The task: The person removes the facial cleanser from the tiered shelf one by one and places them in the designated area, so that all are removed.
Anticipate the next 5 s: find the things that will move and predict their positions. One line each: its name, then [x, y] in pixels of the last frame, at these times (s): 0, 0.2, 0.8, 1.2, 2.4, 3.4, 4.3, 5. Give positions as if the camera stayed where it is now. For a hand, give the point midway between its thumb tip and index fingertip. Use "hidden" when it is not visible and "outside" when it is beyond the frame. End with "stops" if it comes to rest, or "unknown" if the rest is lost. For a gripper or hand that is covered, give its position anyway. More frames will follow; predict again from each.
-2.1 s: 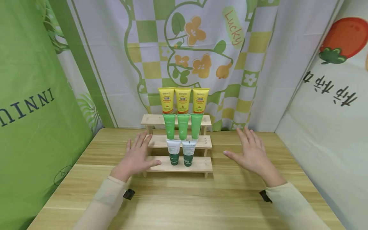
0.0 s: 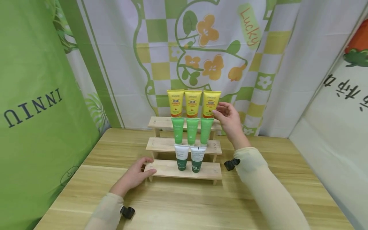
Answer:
yellow facial cleanser tube: [210, 107] [210, 107] [210, 107] [212, 108] [239, 117] [267, 141] [274, 155] [275, 160]
right hand: [217, 108] [216, 108] [215, 108] [217, 108] [244, 117] [273, 138] [278, 150] [278, 155]

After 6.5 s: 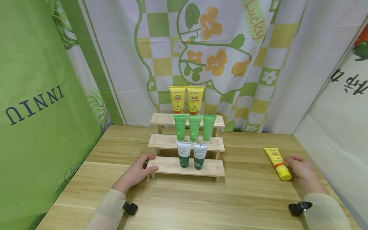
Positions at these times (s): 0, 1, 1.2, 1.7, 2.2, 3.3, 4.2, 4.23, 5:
right hand: [287, 157] [276, 143] [268, 137] [243, 125] [224, 113] [204, 96] [200, 98] [200, 98] [208, 98]

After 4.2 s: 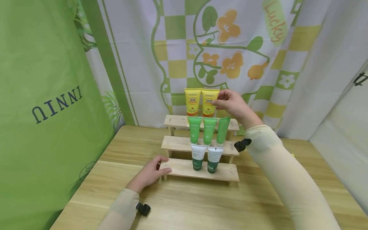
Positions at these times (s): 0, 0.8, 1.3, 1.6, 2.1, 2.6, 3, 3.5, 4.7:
yellow facial cleanser tube: [209, 106] [216, 108] [223, 109] [228, 110] [240, 113] [249, 118] [252, 124] [258, 135] [271, 156]
right hand: [214, 101] [223, 101] [230, 102] [237, 102] [248, 104] [257, 109] [261, 116] [266, 127] [277, 145]

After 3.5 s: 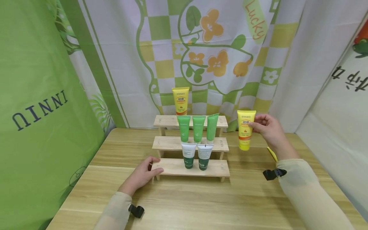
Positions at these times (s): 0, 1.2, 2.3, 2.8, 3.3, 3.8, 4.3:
yellow facial cleanser tube: [246, 130] [259, 150] [266, 156] [269, 157] [269, 158] [267, 160] [270, 162]
right hand: [252, 122] [263, 139] [269, 145] stops

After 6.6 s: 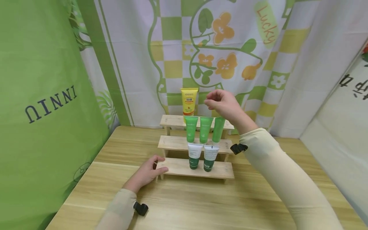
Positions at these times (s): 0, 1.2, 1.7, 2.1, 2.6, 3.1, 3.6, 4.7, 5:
yellow facial cleanser tube: [189, 105] [189, 106] [190, 105] [193, 105] [202, 101] [218, 99] [234, 103] [256, 130] [260, 140]
right hand: [207, 100] [195, 99] [197, 97] [199, 97] [209, 93] [224, 91] [242, 94] [265, 121] [268, 130]

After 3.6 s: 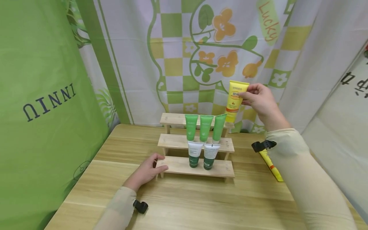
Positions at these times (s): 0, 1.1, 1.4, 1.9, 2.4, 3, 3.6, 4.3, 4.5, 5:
yellow facial cleanser tube: [235, 102] [257, 129] [261, 138] [263, 153] [262, 160] [261, 162] [264, 163] [264, 163] [264, 163] hidden
right hand: [243, 92] [266, 120] [269, 129] [269, 141] [265, 147] [263, 149] [268, 147] [259, 138] [253, 134] [233, 129]

